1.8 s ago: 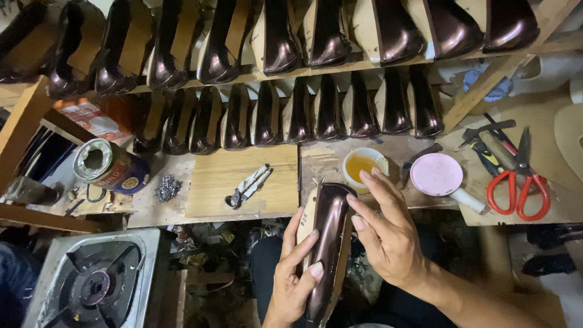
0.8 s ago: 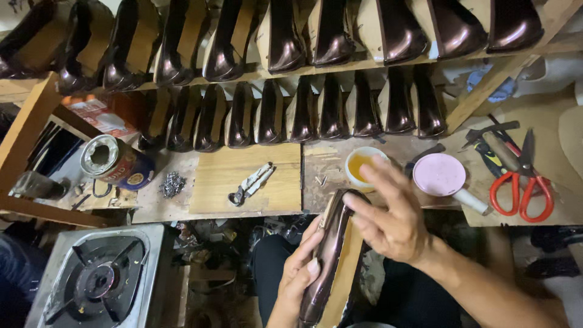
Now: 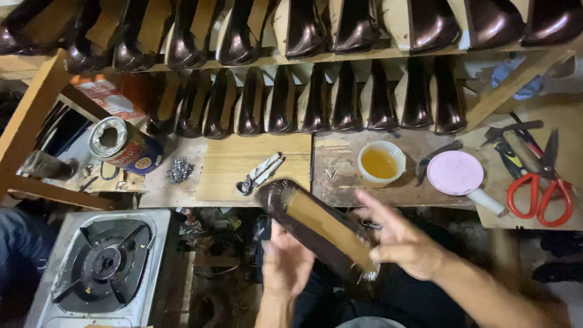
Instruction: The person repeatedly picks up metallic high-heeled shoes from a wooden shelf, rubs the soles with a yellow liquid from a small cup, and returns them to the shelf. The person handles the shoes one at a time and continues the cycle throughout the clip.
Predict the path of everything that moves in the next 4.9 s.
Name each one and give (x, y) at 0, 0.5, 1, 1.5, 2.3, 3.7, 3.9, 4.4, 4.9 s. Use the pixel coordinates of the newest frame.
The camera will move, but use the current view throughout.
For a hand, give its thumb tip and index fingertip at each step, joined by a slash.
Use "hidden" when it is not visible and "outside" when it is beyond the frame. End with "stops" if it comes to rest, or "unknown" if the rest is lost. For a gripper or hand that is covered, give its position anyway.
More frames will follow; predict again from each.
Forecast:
metallic maroon shoe on a last: (317, 231) (336, 239) (335, 222) (342, 222) (339, 230) (328, 241) (334, 240) (327, 243) (327, 230)
left hand: (273, 239)/(294, 199) (306, 240)/(329, 215) (310, 230)/(321, 202) (320, 224)/(330, 200) (316, 235)/(327, 207) (294, 254)/(323, 215) (302, 250)/(326, 212) (294, 254)/(320, 216) (298, 237)/(320, 205)
right hand: (377, 255)/(360, 191) (370, 172)/(374, 153) (361, 250)/(351, 236) (349, 283)/(328, 258) (367, 299)/(346, 281) (393, 190)/(367, 192) (357, 228)/(336, 220) (359, 207)/(348, 191) (340, 283)/(328, 260)

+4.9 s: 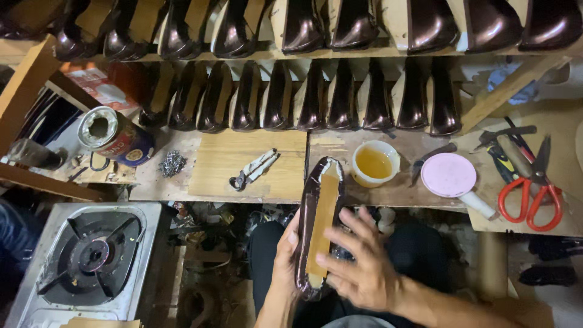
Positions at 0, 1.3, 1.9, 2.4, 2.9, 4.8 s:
metallic maroon shoe on a last: (320, 228) (318, 184) outside outside hidden outside
left hand: (290, 234)/(313, 203) (314, 213)/(292, 175) (309, 168)/(306, 156) (308, 171)/(305, 161) (307, 175)/(305, 165) (309, 172)/(309, 167)
right hand: (331, 281)/(319, 258) (340, 252)/(373, 199) (468, 80)/(555, 6) outside outside unknown

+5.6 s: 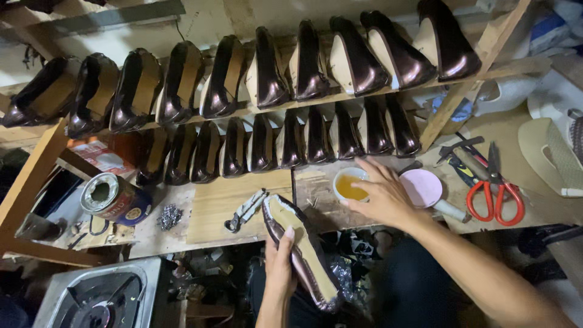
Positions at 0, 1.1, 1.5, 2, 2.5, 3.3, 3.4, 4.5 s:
metallic maroon shoe on a last: (300, 252) (312, 274) (317, 271) (303, 266) (305, 273) (267, 293) (267, 293) (274, 280)
pincers with white-wrapped handles: (246, 210) (246, 210) (246, 210) (246, 210) (246, 210) (249, 207) (253, 203) (290, 241)
left hand: (288, 233)/(287, 221) (285, 246)/(300, 229) (292, 245)/(307, 226) (274, 241)/(291, 230) (276, 250)/(294, 236) (235, 284)/(243, 249) (237, 284)/(242, 249) (278, 276)/(256, 243)
right hand: (348, 206)/(351, 185) (356, 209)/(363, 205) (332, 261)/(320, 239) (377, 221)/(377, 210) (346, 202)/(342, 187) (265, 213)/(247, 193) (268, 209)/(252, 188) (310, 251)/(290, 237)

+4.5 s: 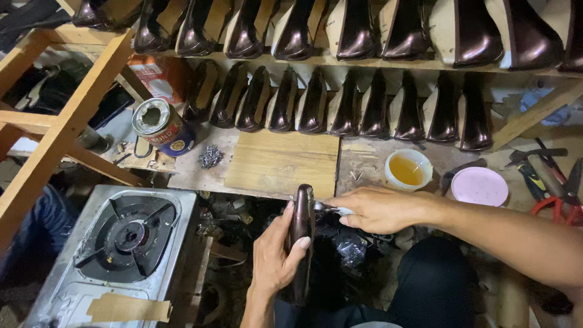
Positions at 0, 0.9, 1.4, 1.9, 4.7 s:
metallic maroon shoe on a last: (302, 241) (292, 262) (276, 259) (296, 235) (321, 171)
pincers with white-wrapped handles: (330, 209) (257, 147) (245, 138) (323, 159) (340, 162)
left hand: (306, 239)/(290, 202) (275, 250)/(274, 225) (257, 254)/(262, 229) (272, 222)/(277, 198) (132, 313)/(123, 309)
right hand: (343, 224)/(323, 205) (271, 155)/(268, 144) (257, 153)/(253, 135) (326, 172)/(328, 147) (329, 237)/(331, 211)

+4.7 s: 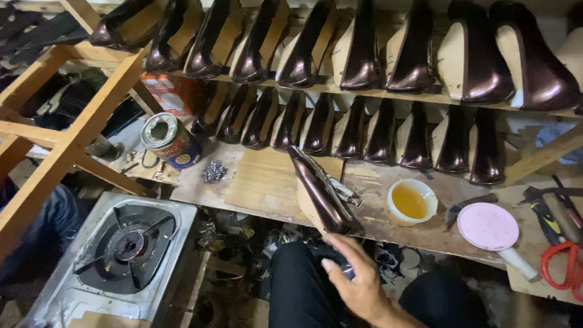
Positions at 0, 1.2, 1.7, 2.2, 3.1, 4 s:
metallic maroon shoe on a last: (323, 193) (323, 193) (323, 193) (315, 198) (357, 265) (357, 271)
tan cardboard strip: hidden (230, 285) (375, 252) (395, 262) (364, 270) (366, 280)
left hand: (125, 321)/(117, 317) (195, 309)/(198, 303) (303, 197)/(286, 182) (298, 178)/(301, 164) (339, 233)/(359, 221) (341, 239)/(361, 228)
right hand: (326, 263)/(330, 236) (267, 251)/(270, 208) (405, 266)/(412, 240) (433, 271)/(450, 236) (384, 249)/(386, 197) (384, 258)/(393, 216)

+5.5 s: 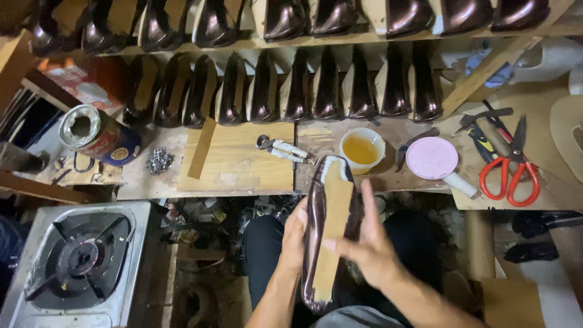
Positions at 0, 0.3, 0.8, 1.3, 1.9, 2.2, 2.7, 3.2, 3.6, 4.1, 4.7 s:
metallic maroon shoe on a last: (328, 231) (329, 239) (321, 237) (312, 232) (321, 225) (327, 231) (326, 231) (326, 225) (305, 221) (322, 225) (327, 211)
tan cardboard strip: (332, 239) (334, 246) (321, 241) (316, 236) (328, 229) (335, 239) (335, 237) (336, 225) (308, 221) (330, 229) (336, 212)
left hand: (301, 212)/(326, 193) (304, 216)/(323, 205) (297, 232)/(318, 206) (290, 215)/(305, 195) (303, 209)/(309, 190) (313, 219)/(317, 194) (311, 212)/(320, 191) (309, 208)/(315, 188) (280, 213)/(294, 189) (303, 224)/(306, 194) (310, 209)/(306, 183)
right hand: (332, 240)/(365, 182) (348, 201)/(365, 165) (343, 189)/(352, 161) (352, 173)/(359, 146) (355, 213)/(345, 194) (343, 204)/(331, 182) (342, 231)/(332, 224) (334, 270)/(321, 257) (343, 173)/(351, 147) (363, 195)/(346, 187) (335, 272)/(318, 256)

